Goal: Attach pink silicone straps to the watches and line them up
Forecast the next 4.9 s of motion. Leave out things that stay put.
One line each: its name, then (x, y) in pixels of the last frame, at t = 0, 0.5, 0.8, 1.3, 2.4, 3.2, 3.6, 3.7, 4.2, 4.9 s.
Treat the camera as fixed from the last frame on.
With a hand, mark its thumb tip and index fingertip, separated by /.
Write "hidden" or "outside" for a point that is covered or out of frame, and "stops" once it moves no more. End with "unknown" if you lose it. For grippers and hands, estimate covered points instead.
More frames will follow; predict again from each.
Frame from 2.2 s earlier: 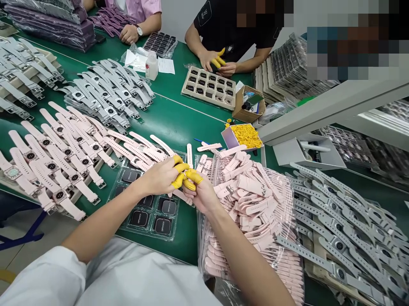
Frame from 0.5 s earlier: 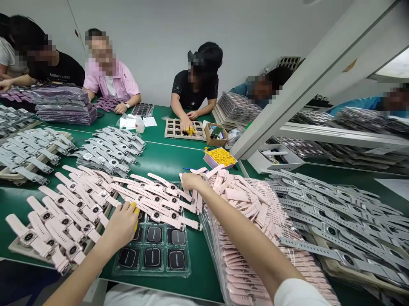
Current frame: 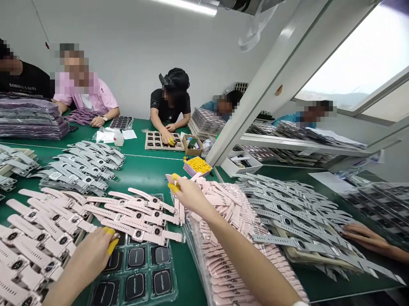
square smartwatch body: (112, 239) (156, 206) (152, 202) (162, 210) (162, 212) (163, 213) (162, 212) (162, 213) (142, 198) (162, 209)
pink perforated silicone strap: (173, 184) (161, 212) (167, 208) (167, 217) (170, 219) (170, 219) (170, 220) (170, 220) (154, 205) (165, 229)
pink silicone buckle strap: (177, 204) (165, 225) (171, 223) hidden hidden hidden hidden hidden hidden (169, 208)
left hand: (111, 238)/(114, 240) (162, 204)/(160, 201) (153, 201)/(155, 196) (158, 215)/(170, 203) (161, 216)/(168, 210) (161, 213)/(168, 211) (161, 212)/(169, 209) (162, 212)/(169, 206) (147, 192)/(144, 194) (159, 211)/(169, 201)
right hand: (170, 185)/(169, 186) (160, 219)/(164, 213) (166, 206)/(168, 212) (164, 212)/(164, 219) (165, 208)/(169, 218) (166, 206)/(168, 218) (165, 208)/(167, 218) (166, 207)/(168, 216) (162, 209)/(164, 223) (165, 206)/(167, 214)

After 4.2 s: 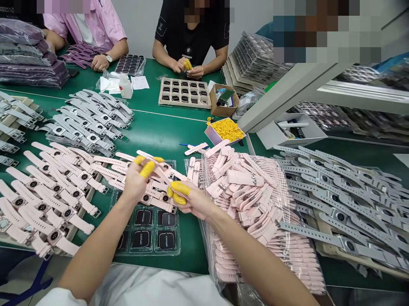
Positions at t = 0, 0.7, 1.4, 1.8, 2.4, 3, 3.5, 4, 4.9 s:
square smartwatch body: (147, 166) (171, 179) (174, 183) (164, 180) (122, 200) stops
square smartwatch body: (167, 218) (167, 218) (167, 218) (167, 218) (167, 218) (167, 218) (166, 218) (163, 196) (173, 186)
pink perforated silicone strap: (161, 174) (172, 200) (168, 207) (138, 201) (99, 193) (103, 193) stops
pink silicone buckle strap: hidden (178, 183) (181, 187) (181, 194) (141, 204) (134, 202) stops
pink perforated silicone strap: hidden (216, 150) (216, 150) (216, 150) (216, 150) (210, 153) (223, 140) (196, 184) (179, 199)
pink silicone buckle strap: hidden hidden hidden hidden hidden hidden (219, 148) (192, 188) hidden
left hand: (152, 161)/(149, 162) (167, 182)/(180, 172) (172, 184)/(179, 176) (152, 188)/(162, 173) (97, 195)/(108, 196) (161, 229)/(162, 227) (167, 235)/(163, 228) (163, 201)/(164, 199) (166, 190)/(181, 180)
right hand: (169, 183)/(171, 196) (174, 180)/(175, 187) (175, 182)/(180, 188) (170, 189)/(171, 193) (144, 206)/(143, 206) (206, 159)/(206, 147) (220, 141)/(219, 142) (196, 170)/(191, 174) (174, 191)/(175, 198)

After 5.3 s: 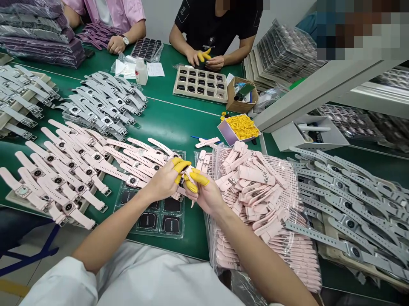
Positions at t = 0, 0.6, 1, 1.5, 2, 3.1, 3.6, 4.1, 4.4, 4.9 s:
square smartwatch body: (184, 173) (184, 176) (170, 161) (180, 163) (185, 172) (185, 180) (174, 179) (162, 177) (167, 206) (172, 205)
pink perforated silicone strap: (192, 187) (194, 191) (188, 180) (189, 190) (188, 195) (173, 210) (157, 194) (141, 178) (151, 204) (158, 200)
pink silicone buckle strap: hidden hidden hidden (192, 172) (193, 176) (188, 203) (187, 208) (186, 211) (185, 213) (189, 214)
left hand: (179, 174)/(192, 164) (182, 175)/(190, 170) (174, 158)/(170, 156) (182, 165)/(183, 157) (181, 175)/(194, 167) (187, 182)/(194, 174) (188, 186)/(189, 174) (140, 170)/(149, 174) (150, 196)/(156, 200) (150, 206)/(150, 204)
right hand: (190, 172)/(190, 181) (187, 172)/(190, 183) (183, 173)/(181, 185) (185, 173)/(185, 176) (187, 174)/(189, 179) (190, 179)/(197, 190) unknown

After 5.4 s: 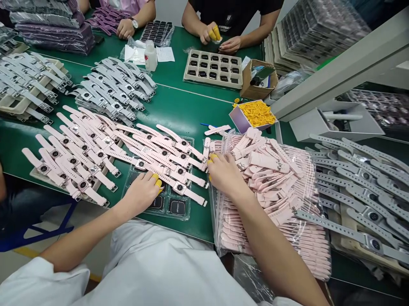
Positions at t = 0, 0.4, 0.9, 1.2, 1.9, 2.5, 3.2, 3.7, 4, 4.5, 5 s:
square smartwatch body: (157, 184) (155, 182) (191, 152) (194, 159) (196, 161) (195, 162) (193, 162) (184, 149) (148, 126) (190, 156) (191, 152)
pink perforated silicone strap: (211, 151) (215, 145) (207, 173) (199, 166) (201, 167) (198, 172) (200, 171) (200, 162) (168, 148) (190, 176) (191, 173)
pink silicone buckle strap: (215, 153) (248, 144) (207, 154) hidden hidden hidden hidden hidden (209, 156) (203, 156) (205, 152)
left hand: (160, 186)/(155, 189) (157, 185)/(156, 187) (194, 151)/(196, 147) (189, 160)/(205, 152) (194, 161)/(201, 156) (193, 163)/(199, 161) (191, 164)/(198, 161) (189, 144)/(186, 142) (167, 122)/(157, 122) (187, 160)/(204, 151) (188, 153)/(199, 145)
right hand: (214, 168)/(209, 168) (237, 141)/(236, 140) (213, 150)/(203, 165) (196, 159)/(195, 165) (199, 155)/(202, 165) (195, 159)/(199, 172) (197, 156)/(199, 168) (196, 151)/(191, 164) (192, 154)/(195, 161) (195, 157)/(194, 164) (201, 152)/(202, 159)

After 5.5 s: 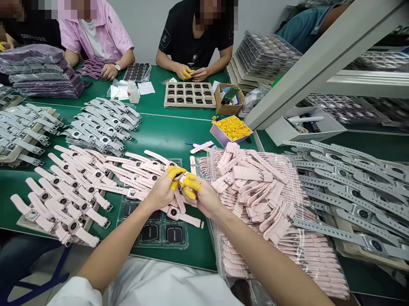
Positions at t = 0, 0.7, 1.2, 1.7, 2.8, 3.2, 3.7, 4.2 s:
square smartwatch body: (179, 177) (181, 182) (185, 182) (181, 185) (152, 214) stops
square smartwatch body: hidden hidden hidden hidden (127, 236) (127, 236) (127, 235) (135, 197)
pink perforated silicone strap: (180, 201) hidden hidden hidden (134, 207) (131, 204) (131, 204) hidden
pink silicone buckle strap: (187, 181) (190, 185) (193, 185) hidden (172, 221) stops
pink silicone strap pair: hidden hidden (193, 167) (193, 167) (193, 167) (195, 173) (195, 153) (188, 177)
left hand: (176, 181)/(186, 173) (182, 185)/(189, 176) (181, 189)/(194, 175) (181, 192)/(189, 182) (128, 215)/(130, 213) (124, 227)/(124, 230) (125, 220)/(127, 224) (138, 201)/(143, 195)
right hand: (183, 180)/(185, 185) (185, 182)/(189, 187) (190, 182)/(190, 189) (185, 188)/(188, 192) (184, 210)/(186, 209) (195, 168)/(192, 169) (203, 154)/(199, 155) (187, 175)/(187, 169)

